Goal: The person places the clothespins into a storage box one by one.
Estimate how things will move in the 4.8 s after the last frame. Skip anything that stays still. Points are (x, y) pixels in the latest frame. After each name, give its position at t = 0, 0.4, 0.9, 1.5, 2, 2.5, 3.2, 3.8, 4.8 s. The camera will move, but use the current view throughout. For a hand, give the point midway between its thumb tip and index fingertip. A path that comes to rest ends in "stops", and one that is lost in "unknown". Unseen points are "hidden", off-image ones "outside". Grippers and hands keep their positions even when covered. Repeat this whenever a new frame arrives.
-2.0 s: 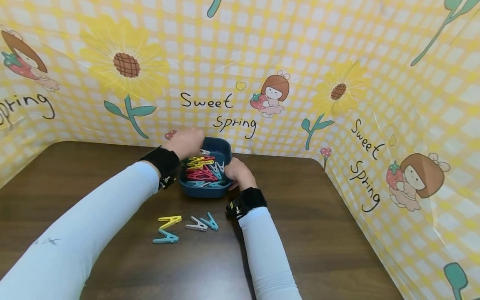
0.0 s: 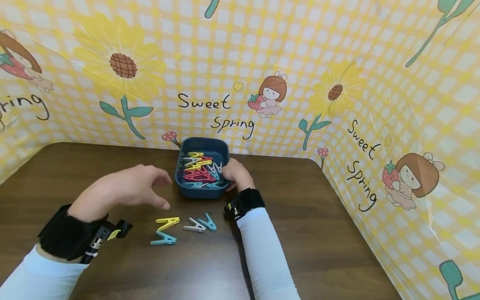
yellow clothespin: (169, 223) (169, 223) (171, 222) (171, 218) (180, 207) (186, 196) (194, 166) (195, 161) (190, 167)
left hand: (162, 196) (161, 215) (157, 226) (156, 220) (167, 209) (174, 200) (183, 172) (184, 167) (181, 163)

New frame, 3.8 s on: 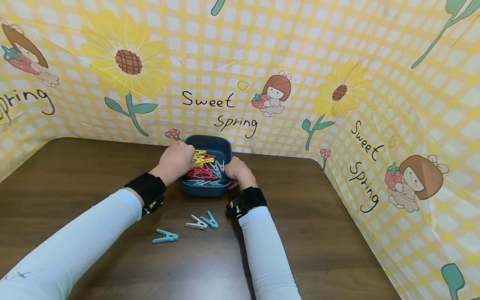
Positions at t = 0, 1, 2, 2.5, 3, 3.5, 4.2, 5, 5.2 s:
light blue clothespin: (167, 237) (167, 237) (167, 237) (169, 238) (173, 233) (177, 229) (181, 225) (199, 169) (197, 165)
left hand: (187, 164) (184, 160) (159, 236) (155, 237) (161, 235) (165, 232) (169, 227) (186, 175) (186, 170)

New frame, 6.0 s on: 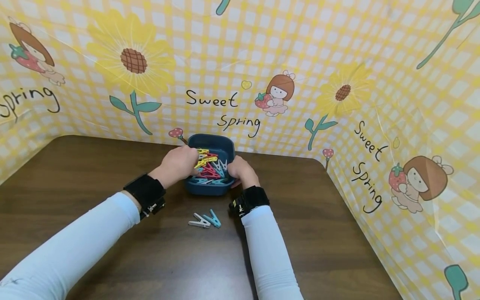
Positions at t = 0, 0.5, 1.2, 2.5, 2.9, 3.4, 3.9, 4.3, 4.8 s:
white clothespin: (200, 222) (200, 222) (200, 222) (200, 222) (201, 222) (201, 223) (202, 227) (208, 220) (209, 165)
left hand: (190, 171) (191, 166) (188, 176) (190, 222) (190, 226) (189, 227) (192, 228) (197, 221) (199, 169)

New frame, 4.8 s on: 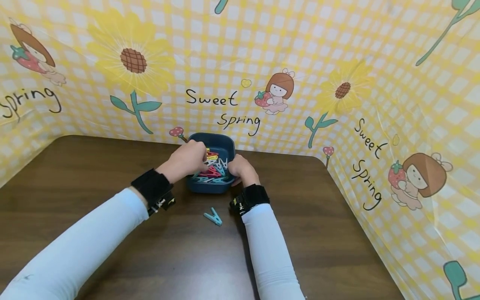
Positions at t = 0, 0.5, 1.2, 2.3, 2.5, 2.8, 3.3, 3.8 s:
left hand: (200, 168) (204, 163) (202, 161) (204, 213) (204, 218) (202, 222) (202, 223) unknown

